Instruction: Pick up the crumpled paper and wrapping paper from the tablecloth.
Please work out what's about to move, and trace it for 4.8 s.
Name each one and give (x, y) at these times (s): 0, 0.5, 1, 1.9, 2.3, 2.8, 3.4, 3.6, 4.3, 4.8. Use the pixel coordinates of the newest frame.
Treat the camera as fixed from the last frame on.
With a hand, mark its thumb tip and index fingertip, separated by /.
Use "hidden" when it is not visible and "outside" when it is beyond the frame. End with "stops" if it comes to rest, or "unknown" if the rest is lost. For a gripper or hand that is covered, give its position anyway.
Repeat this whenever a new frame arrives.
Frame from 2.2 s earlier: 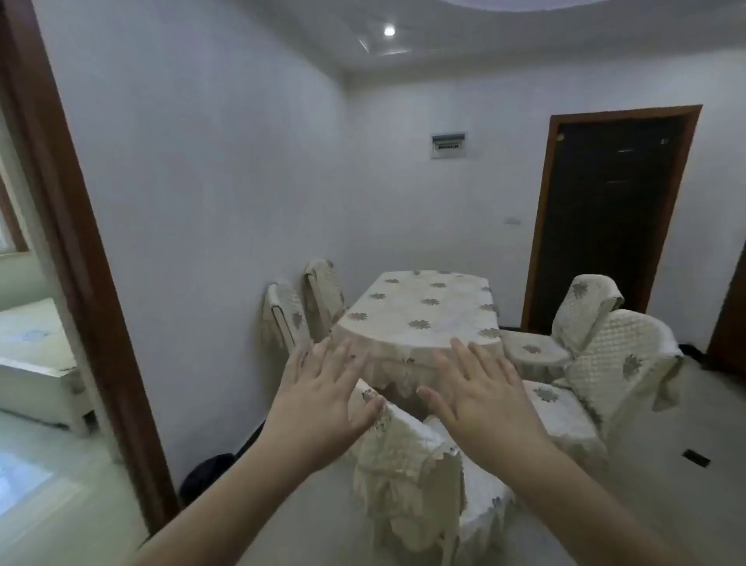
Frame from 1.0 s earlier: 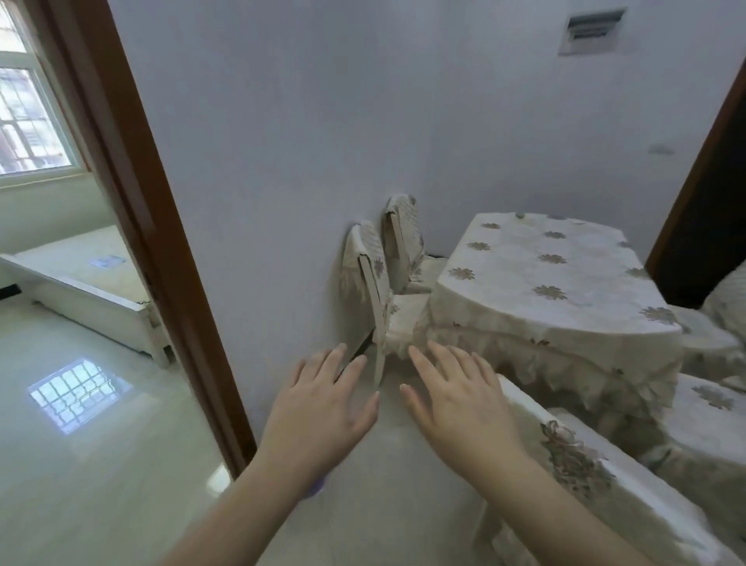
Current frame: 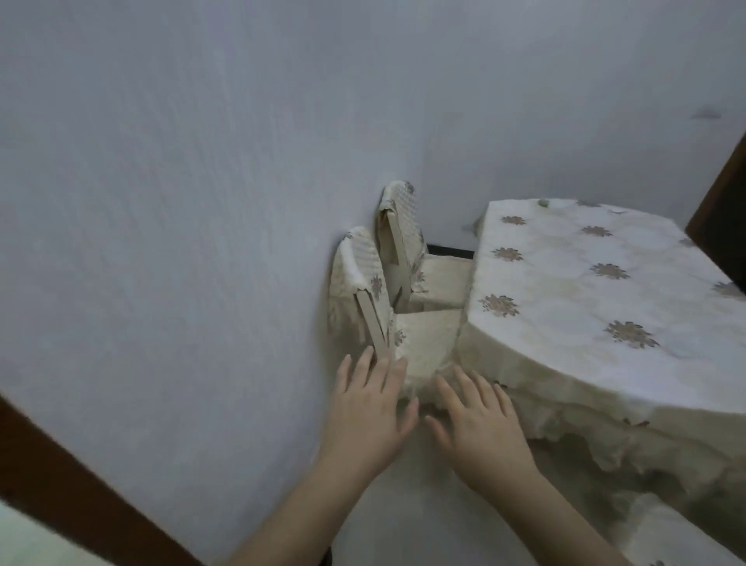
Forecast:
crumpled clear plastic wrapper: hidden (702, 343) (702, 343) (702, 343) (699, 342) (695, 341) (690, 340) (694, 326) (654, 308) (669, 316)
left hand: (414, 401)/(399, 366) (496, 335)/(486, 314) (601, 310)/(595, 296) (675, 310)/(684, 303) (697, 332)/(717, 315) (681, 356)/(710, 325) (686, 339)/(686, 338) (682, 320)/(691, 317) (654, 319)/(656, 304) (656, 307)/(668, 305)
right hand: (430, 424)/(442, 400) (525, 341)/(543, 337) (627, 331)/(641, 337) (693, 318)/(717, 322) (714, 330)/(738, 320) (720, 338)/(741, 326) (723, 345)/(745, 333) (732, 344)/outside (694, 317)/(725, 304) (703, 335)/outside

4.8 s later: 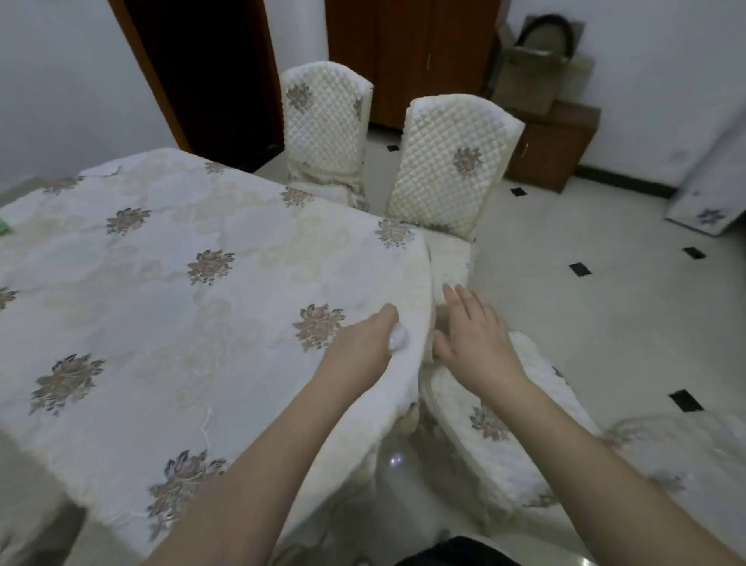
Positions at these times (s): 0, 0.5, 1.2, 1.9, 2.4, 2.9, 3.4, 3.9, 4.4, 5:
crumpled clear plastic wrapper: (397, 337) (704, 444) hidden hidden hidden hidden hidden outside outside (637, 87)
left hand: (376, 338)/(385, 328) outside/(672, 435) outside outside outside outside outside outside (733, 125)/(744, 129) (620, 82)/(632, 76)
right hand: (438, 329)/(448, 283) outside outside outside outside outside outside outside outside/(741, 151) (657, 86)/(637, 84)

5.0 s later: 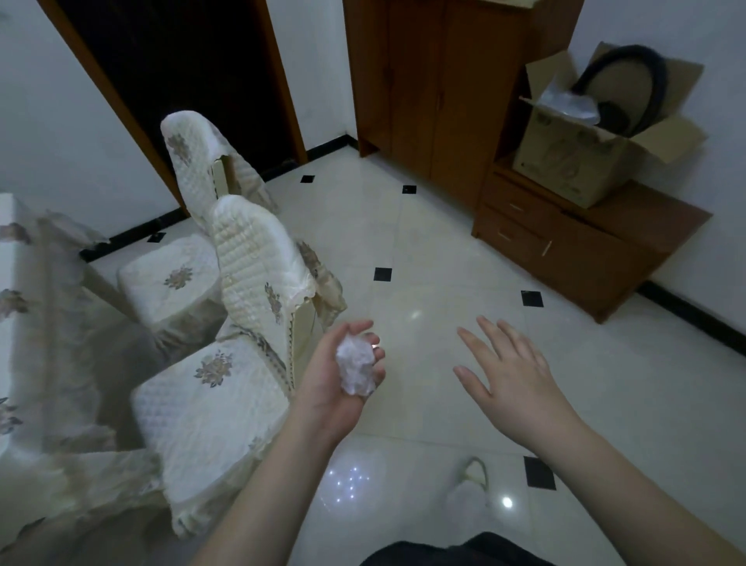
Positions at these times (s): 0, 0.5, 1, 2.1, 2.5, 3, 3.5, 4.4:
crumpled clear plastic wrapper: (356, 365) (393, 205) (328, 149) (292, 63) (247, 61) (193, 51) (157, 39) (29, 79)
left hand: (356, 326)/(372, 329) (390, 180)/(394, 186) (323, 134)/(327, 136) (289, 55)/(290, 55) (242, 53)/(243, 53) (186, 43)/(189, 45) (150, 33)/(153, 35) (11, 76)/(16, 74)
right hand: (462, 361)/(462, 319) (469, 205)/(471, 206) (378, 138)/(378, 136) (330, 57)/(326, 56) (278, 58)/(272, 55) (218, 49)/(212, 49) (176, 42)/(168, 44) (43, 71)/(29, 79)

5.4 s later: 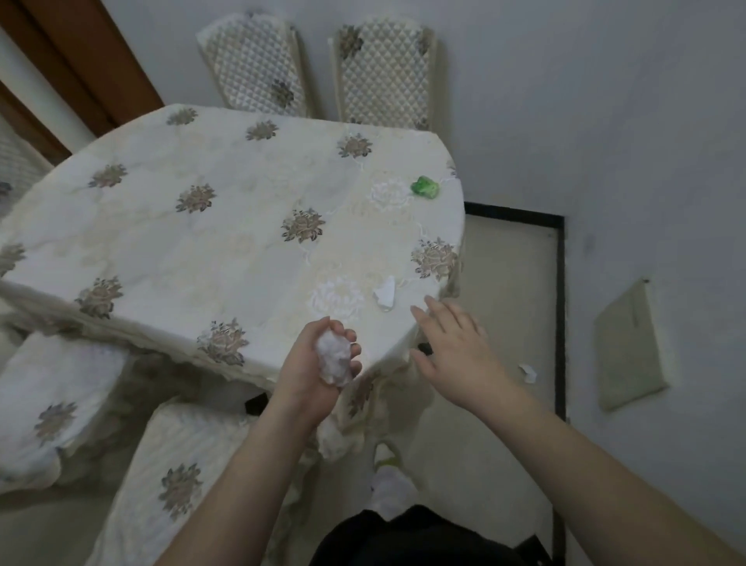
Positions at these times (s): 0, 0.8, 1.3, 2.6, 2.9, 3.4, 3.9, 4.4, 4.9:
crumpled clear plastic wrapper: (333, 357) (330, 277) (363, 265) hidden hidden hidden hidden hidden hidden
crumpled white paper: (386, 293) (407, 274) (420, 261) (522, 163) (514, 168) (552, 188) (596, 251) (568, 332) (547, 365)
green wrapper: (425, 187) (425, 187) (425, 187) (432, 184) (430, 199) (444, 201) (484, 264) (519, 321) (495, 341)
left hand: (336, 321)/(340, 333) (337, 256)/(336, 260) (367, 246)/(369, 250) (438, 169)/(432, 168) (443, 190)/(427, 186) (456, 183)/(451, 185) (546, 249)/(529, 250) (534, 309)/(524, 309) (511, 336)/(506, 339)
right hand: (412, 346)/(414, 303) (377, 298)/(382, 284) (422, 266)/(411, 266) (518, 160)/(513, 162) (512, 168)/(505, 169) (556, 187)/(545, 186) (597, 248)/(589, 246) (570, 332)/(567, 329) (546, 366)/(546, 365)

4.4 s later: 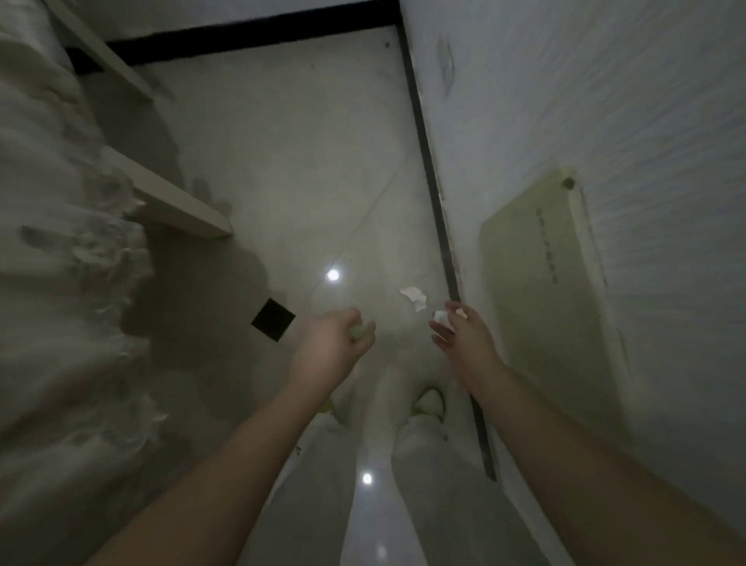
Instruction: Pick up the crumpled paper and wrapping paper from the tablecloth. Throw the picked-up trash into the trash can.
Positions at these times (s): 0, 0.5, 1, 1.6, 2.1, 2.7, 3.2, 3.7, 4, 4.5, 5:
crumpled white paper: (445, 317) (433, 305) (426, 317) (418, 330) (468, 410) hidden hidden hidden hidden hidden hidden
green wrapper: (358, 333) (352, 307) (354, 293) (344, 313) (296, 434) hidden hidden hidden hidden hidden hidden
white paper scrap: (414, 298) (414, 298) (407, 291) (418, 313) (463, 379) hidden hidden hidden hidden hidden hidden
left hand: (370, 324)/(350, 340) (369, 302)/(361, 315) (366, 289)/(361, 299) (354, 304)/(350, 311) (309, 369)/(291, 401) unknown
right hand: (448, 314)/(442, 304) (432, 307)/(431, 303) (405, 300)/(408, 283) (419, 316)/(412, 316) (459, 345)/(460, 361) unknown

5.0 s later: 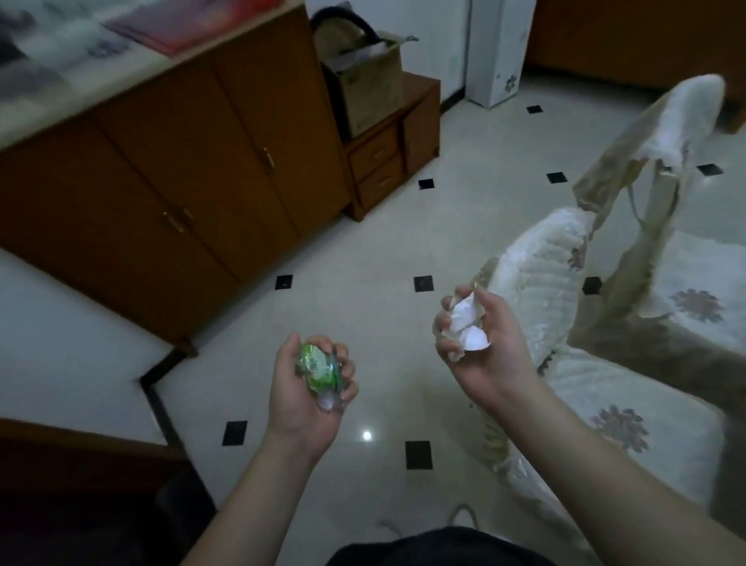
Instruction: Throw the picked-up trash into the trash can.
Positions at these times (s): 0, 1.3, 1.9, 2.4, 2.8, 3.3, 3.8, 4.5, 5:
crumpled clear plastic wrapper: (328, 398) (336, 173) (430, 96) (471, 47) (544, 29) (599, 3) outside outside outside
crumpled white paper: (471, 337) (408, 160) (493, 102) (530, 44) (599, 31) outside outside outside outside
green wrapper: (318, 368) (340, 161) (434, 84) (475, 37) (551, 21) outside outside outside outside
white paper scrap: (465, 312) (409, 147) (498, 91) (535, 35) (606, 22) outside outside outside outside
left hand: (303, 332)/(330, 354) (348, 148)/(344, 151) (443, 74)/(441, 76) (485, 25)/(483, 34) (561, 13)/(559, 13) outside outside outside outside
right hand: (462, 291)/(457, 296) (411, 138)/(406, 137) (503, 82)/(500, 84) (538, 28)/(536, 29) (611, 16)/(608, 17) outside outside outside outside

